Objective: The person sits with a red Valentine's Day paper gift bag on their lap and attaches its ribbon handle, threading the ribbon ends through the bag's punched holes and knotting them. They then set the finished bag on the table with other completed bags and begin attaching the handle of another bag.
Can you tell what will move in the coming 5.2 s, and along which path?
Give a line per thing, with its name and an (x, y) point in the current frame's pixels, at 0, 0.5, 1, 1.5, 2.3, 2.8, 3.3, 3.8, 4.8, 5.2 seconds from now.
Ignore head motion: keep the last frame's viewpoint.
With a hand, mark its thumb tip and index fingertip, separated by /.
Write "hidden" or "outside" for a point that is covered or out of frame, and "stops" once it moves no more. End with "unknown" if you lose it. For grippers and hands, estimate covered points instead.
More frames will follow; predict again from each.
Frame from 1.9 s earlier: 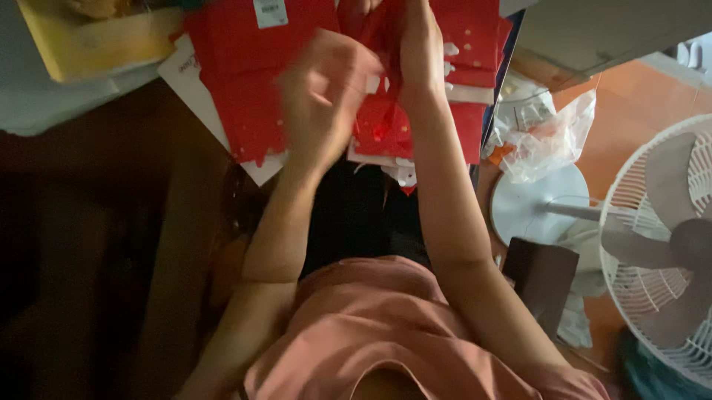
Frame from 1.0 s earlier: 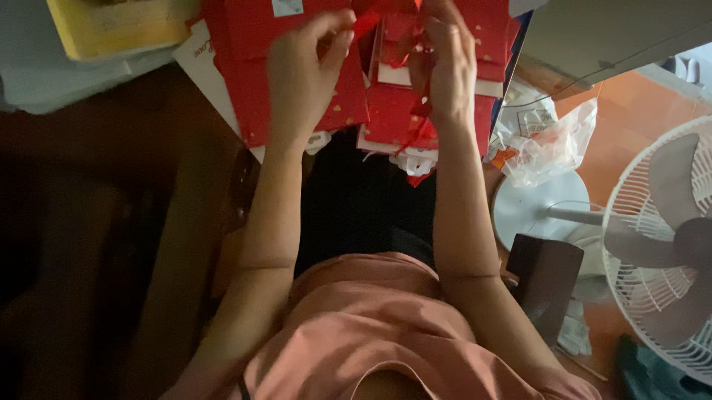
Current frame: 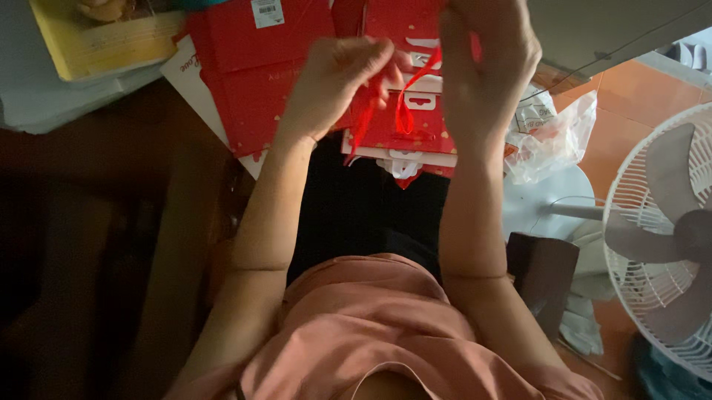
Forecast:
red ribbons: (398, 91) (368, 55) hidden hidden hidden hidden hidden hidden hidden hidden
red Valentine's Day gift bag: (421, 13) (421, 13) (421, 13) (421, 13) (424, 47) (435, 47) (440, 42) (394, 64) (395, 68) (386, 67)
white ribbon handle: (423, 43) (423, 43) (423, 43) (423, 43) (431, 86) (436, 111) (447, 100) (446, 83) (422, 91) (415, 86)
left hand: (388, 51)/(405, 65) outside/(378, 2) (302, 18)/(306, 6) (363, 48)/outside (403, 100)/(403, 66) (423, 138)/(427, 119) (433, 109)/(421, 109) (430, 109)/(424, 110) (402, 98)/(404, 79) (413, 107)/(415, 104)
right hand: (455, 13)/outside (393, 80)/(382, 56) outside (347, 27)/(338, 19) (384, 143)/(408, 99) (444, 148)/(445, 132) (439, 159)/(440, 146) (465, 128)/(466, 102) (439, 109)/(432, 114) (436, 110)/(432, 114)

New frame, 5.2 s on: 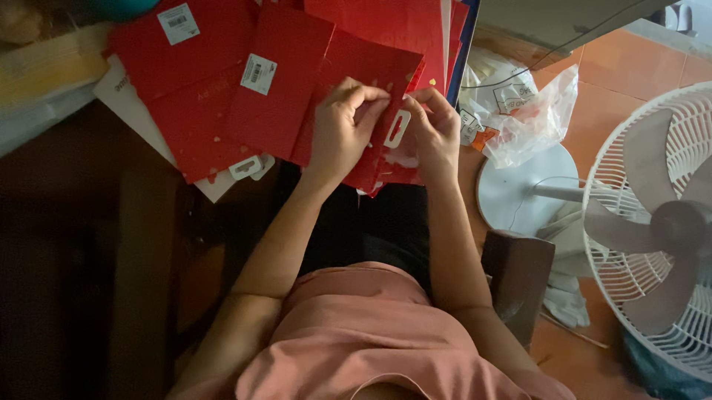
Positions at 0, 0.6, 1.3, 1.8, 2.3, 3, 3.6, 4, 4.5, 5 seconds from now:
white ribbon handle: (365, 102) (357, 91) (360, 90) (354, 113) (375, 129) (369, 127) (371, 106) (370, 107) (333, 81) (327, 70)
left hand: (384, 101)/(386, 97) (379, 94)/(368, 68) (359, 75)/(344, 37) (348, 71)/(356, 50) (387, 99)/(391, 89) (385, 93)/(389, 88) (383, 88)/(383, 73) (377, 81)/(377, 77) (392, 136)/(399, 120) (369, 108)/(361, 109)
right hand: (409, 101)/(406, 106) (406, 103)/(400, 105) (407, 96)/(403, 100) (413, 98)/(405, 95) (403, 111)/(399, 78) (398, 99)/(400, 91) (399, 96)/(398, 85) (402, 100)/(400, 85) (402, 102)/(401, 87) (389, 125)/(386, 107)

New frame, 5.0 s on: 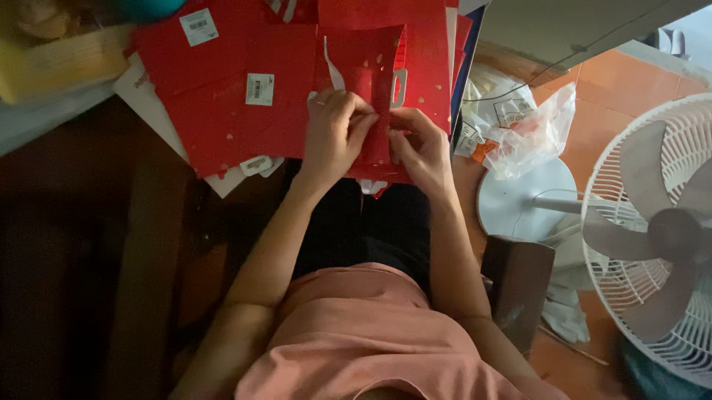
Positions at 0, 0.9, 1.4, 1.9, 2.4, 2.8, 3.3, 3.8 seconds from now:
white ribbon handle: (335, 78) (352, 82) (353, 83) (405, 111) (409, 104) (432, 102) (416, 99) (416, 98)
left hand: (374, 116)/(366, 117) (395, 117)/(376, 119) stops
right hand: (393, 133)/(391, 116) (399, 121)/(398, 112) (397, 118)/(399, 109) (424, 105)/(424, 104) (400, 112)/(408, 113) (411, 110)/(428, 113) (396, 121)/(398, 114) (393, 123)/(399, 112)

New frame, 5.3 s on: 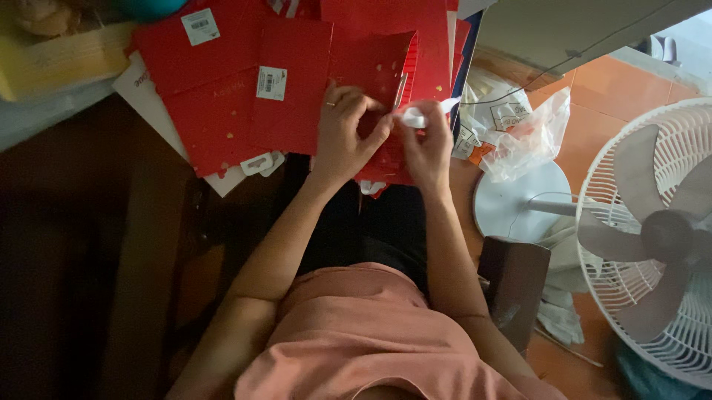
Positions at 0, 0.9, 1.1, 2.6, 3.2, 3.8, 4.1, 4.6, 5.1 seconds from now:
red Valentine's Day gift bag: (332, 96) (334, 96) (333, 95) (327, 91) (327, 67) (370, 49) (338, 102) (332, 110) (336, 105)
white ribbon handle: (421, 114) (421, 119) (421, 119) (436, 118) (431, 106) (485, 94) (439, 111) (445, 117) (445, 113)
white ribbon handle: hidden hidden hidden hidden hidden (442, 75) (402, 98) stops
left hand: (392, 119)/(380, 114) (383, 126)/(388, 119) (380, 128)/(384, 121) (394, 163)/(390, 106) (370, 126)/(362, 97) (345, 122)/(359, 127) (383, 97)/(380, 79) (408, 99)/(388, 104) (401, 97)/(391, 101)
right hand: (402, 119)/(410, 111) (402, 123)/(407, 121) (405, 124)/(409, 118) (431, 113)/(422, 105) (400, 127)/(397, 77) (462, 77)/(458, 81) (423, 108)/(438, 79) (434, 104)/(433, 85) (430, 97)/(427, 75)

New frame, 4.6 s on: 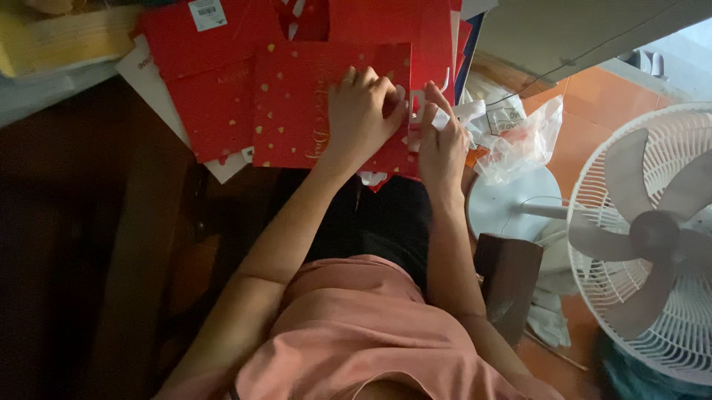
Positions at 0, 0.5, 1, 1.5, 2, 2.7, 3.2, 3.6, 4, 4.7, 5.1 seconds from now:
red Valentine's Day gift bag: (332, 107) (336, 101) (335, 105) (341, 100) (350, 106) (346, 113) stops
white ribbon handle: (443, 118) (443, 113) (421, 115) (436, 109) (427, 119) (424, 126) (422, 128) (425, 129) stops
white ribbon handle: (399, 94) (398, 97) (392, 99) (396, 105) (389, 116) (393, 133) (393, 124) (382, 119) (380, 121) (378, 99) (387, 104)
left hand: (406, 99)/(387, 103) (401, 96)/(391, 99) (392, 109)/(381, 113) (391, 120)/(380, 120) (383, 123)/(372, 124) (365, 99)/(371, 99) (405, 112)/(404, 107) (391, 103)/(390, 107) (402, 106)/(400, 100) (376, 85)/(375, 84) (394, 99)/(389, 93)
right hand: (432, 103)/(432, 86) (428, 97)/(427, 75) (400, 110)/(401, 87) (419, 108)/(414, 105) (445, 118)/(430, 120) (413, 127)/(411, 107) (406, 127)/(406, 109) (410, 117)/(406, 110) stops

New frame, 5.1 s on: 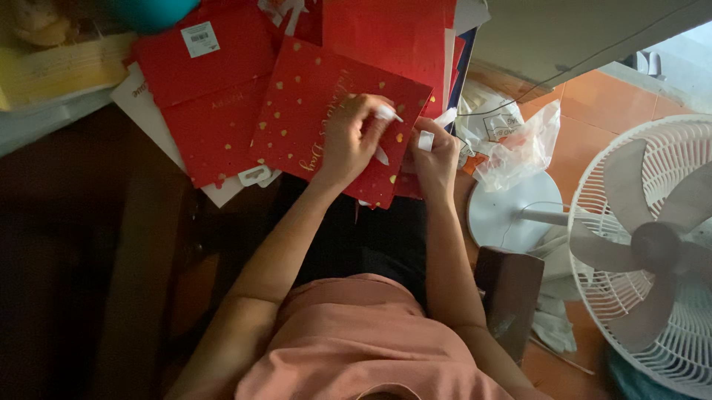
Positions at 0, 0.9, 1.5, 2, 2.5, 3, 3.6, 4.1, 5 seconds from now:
red Valentine's Day gift bag: (340, 121) (340, 121) (341, 120) (336, 121) (333, 109) stops
white ribbon handle: (426, 140) (427, 141) (427, 139) (430, 146) (405, 152) (404, 152) (422, 146) (420, 147) (432, 143)
white ribbon handle: (384, 116) (379, 126) (326, 101) (322, 100) (329, 82) (329, 84) (321, 100) (322, 111) (403, 133)
left hand: (390, 112)/(385, 106) (396, 121)/(388, 117) (402, 169)/(393, 136) (401, 168)/(385, 140) (385, 122)/(374, 122) (386, 126)/(373, 128) (382, 128)/(371, 131) stops
right hand: (411, 127)/(406, 124) (413, 131)/(410, 128) (410, 135)/(409, 124) (408, 132)/(405, 124) (392, 152)/(392, 130) (395, 148)/(391, 134) (408, 138)/(402, 128) (402, 140)/(401, 130) (413, 134)/(411, 127)

